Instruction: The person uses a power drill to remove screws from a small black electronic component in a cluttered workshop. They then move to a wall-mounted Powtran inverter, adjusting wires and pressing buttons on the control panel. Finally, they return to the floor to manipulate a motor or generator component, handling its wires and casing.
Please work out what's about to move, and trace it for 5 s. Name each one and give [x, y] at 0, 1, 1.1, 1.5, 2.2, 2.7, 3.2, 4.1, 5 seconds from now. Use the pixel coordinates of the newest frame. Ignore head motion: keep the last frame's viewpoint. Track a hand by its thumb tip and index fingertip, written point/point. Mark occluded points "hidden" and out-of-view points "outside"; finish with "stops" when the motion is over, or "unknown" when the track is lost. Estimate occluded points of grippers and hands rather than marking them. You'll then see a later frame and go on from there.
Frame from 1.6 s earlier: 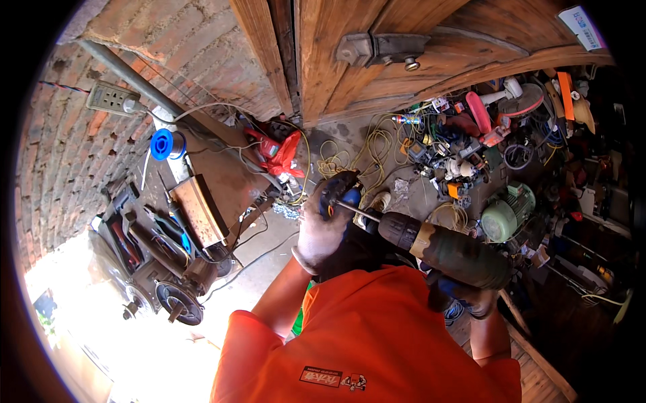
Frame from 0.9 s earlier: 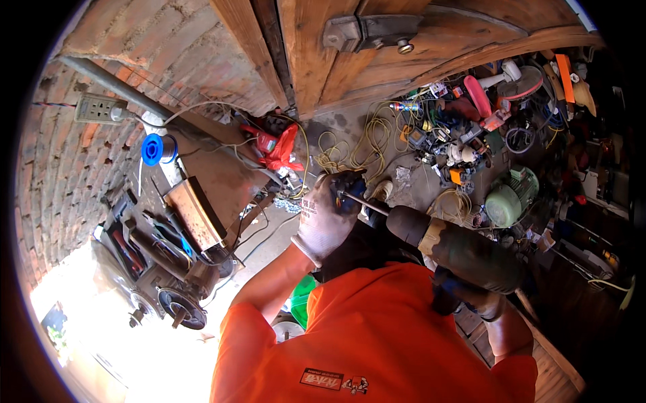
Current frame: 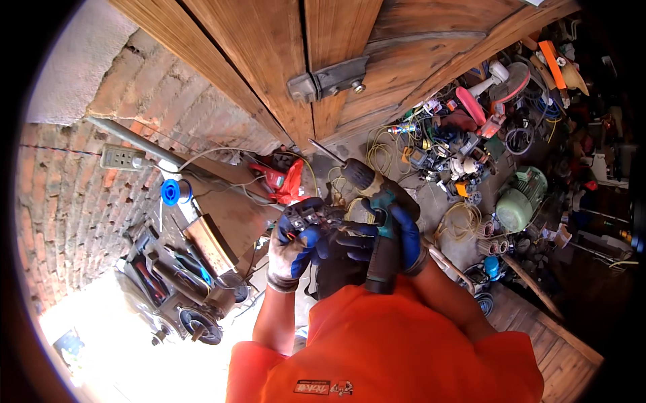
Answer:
teal and black cordless drill: [386, 207] [449, 111] [448, 106] [426, 97] [428, 101] [430, 161] [468, 206] hidden [200, 209]
small black component with yellow wires: [311, 218] [282, 149] [280, 146] [317, 110] [334, 103] [340, 112] [328, 125] hidden hidden
black motor cable: hidden hidden hidden [236, 238] [236, 238] [236, 238] [236, 238] [290, 401] outside
left hand: [306, 237]/[312, 203] [279, 156]/[278, 138] [283, 155]/[282, 138] [342, 133]/[319, 99] [343, 103]/[342, 105] [337, 110]/[340, 97] [339, 162]/[321, 152] [261, 385]/[250, 378] outside/[197, 402]
right hand: [399, 205]/[367, 203] [478, 111]/[449, 73] [473, 104]/[448, 68] [452, 94]/[426, 60] [448, 96]/[422, 69] [449, 170]/[424, 145] [469, 216]/[455, 208] [367, 303]/[352, 306] [187, 252]/[179, 242]

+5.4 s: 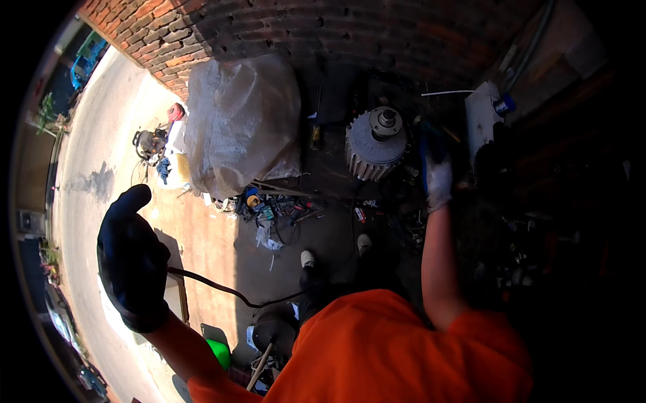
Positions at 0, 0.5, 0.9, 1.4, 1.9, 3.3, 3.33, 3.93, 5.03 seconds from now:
black motor cable: [237, 294] [198, 249] [328, 87] [392, 27] [341, 38] [380, 110] [376, 110] [330, 63] [352, 106]
left hand: [141, 224]/[133, 193] [95, 176]/[132, 69] [350, 225]/[360, 203] [345, 150]/[345, 143] [355, 157]/[366, 146] [374, 158]/[375, 131] [374, 157]/[376, 131] [375, 142]/[369, 124] [336, 193]/[344, 152]
right hand: [421, 148]/[423, 137] [239, 203]/[224, 189] unknown

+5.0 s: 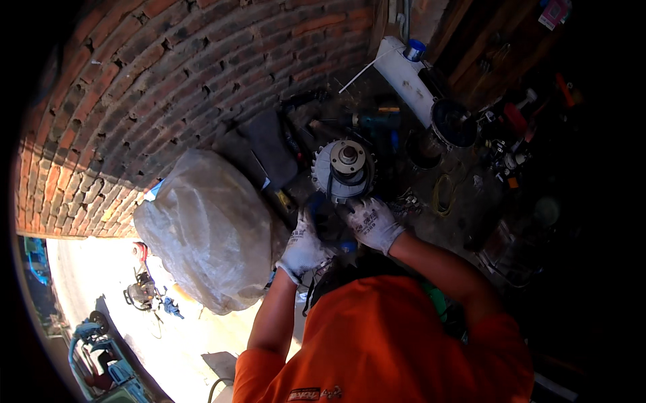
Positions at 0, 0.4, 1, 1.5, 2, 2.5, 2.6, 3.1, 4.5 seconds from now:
black motor cable: [332, 191] [331, 194] [332, 194] [328, 197] [330, 199] [329, 201] [332, 199] [348, 197] [336, 201]
left hand: [342, 239]/[322, 201] [323, 230]/[315, 220] [347, 222]/[336, 209] [336, 225]/[335, 211] [341, 230]/[344, 216] [341, 228]/[336, 212] [342, 226]/[336, 210] [348, 230]/[342, 211] [348, 227]/[335, 207]
right hand: [354, 225]/[342, 210] [351, 225]/[345, 215] [356, 218]/[347, 201] [362, 227]/[360, 216] [363, 223]/[357, 210] [357, 227]/[354, 218] [365, 223]/[364, 216] [387, 204]/[385, 191] [344, 230]/[345, 211]

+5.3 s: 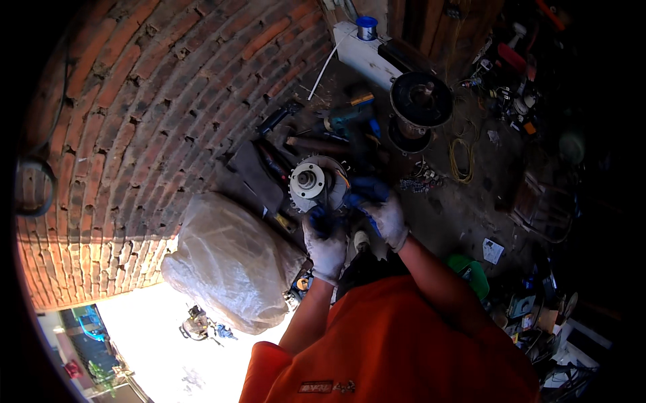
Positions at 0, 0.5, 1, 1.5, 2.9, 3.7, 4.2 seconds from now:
black motor cable: [335, 204] [331, 204] [327, 203] [318, 215] [319, 206] [309, 191] [291, 166]
left hand: [343, 221]/[325, 208] [325, 216]/[321, 206] [319, 210]/[325, 211] [300, 208]/[303, 206] [291, 190]/[288, 184] [341, 208]/[302, 182] [336, 210]/[303, 184]
right hand: [355, 202]/[352, 187] [339, 203]/[333, 186] [335, 197]/[329, 178] [332, 222]/[341, 172] [283, 186]/[292, 164] [281, 172]/[287, 161] [285, 180]/[291, 144]

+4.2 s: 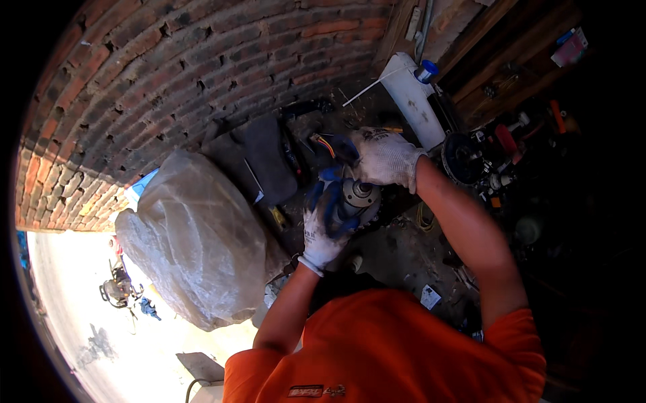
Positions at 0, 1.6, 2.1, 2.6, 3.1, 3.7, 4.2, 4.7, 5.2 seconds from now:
grey finned electric motor: [355, 198] [465, 310] [477, 298] [523, 253] [552, 235] [566, 217] [568, 208] [568, 187] [551, 170]
left hand: [354, 224]/[334, 187] [391, 235]/[385, 234] [504, 154]/[501, 152] [536, 153]/[532, 151] [540, 157]/[535, 155] [559, 152]/[557, 150] [559, 166]/[555, 164] [563, 168]/[560, 168] [570, 191]/[569, 193]
right hand: [336, 179]/[344, 144] [456, 324]/[463, 320] [469, 303]/[470, 305] [518, 261]/[516, 268] [549, 238]/[545, 242] [565, 226]/[563, 231] [567, 214]/[567, 219] [567, 195]/[566, 197] [550, 178]/[548, 177]

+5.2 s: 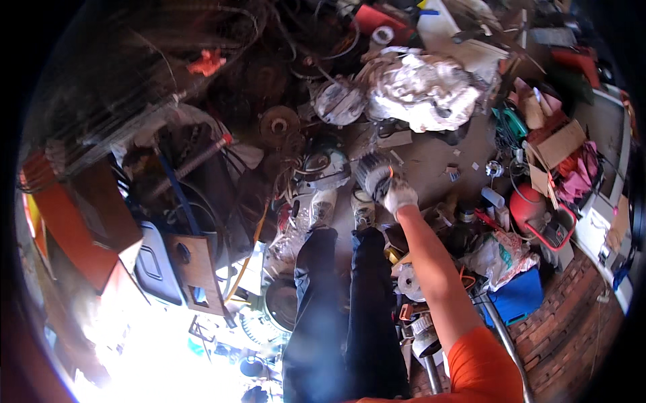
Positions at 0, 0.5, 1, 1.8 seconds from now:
grey finned electric motor: [376, 174] [369, 147] [376, 163] hidden
left hand: [267, 380]/[268, 378] [305, 388]/[303, 385] [309, 375]/[298, 368] [356, 390]/[350, 398]
right hand: [382, 192]/[391, 177] [369, 161]/[372, 139] [437, 253]/[446, 230] [331, 222]/[358, 212]

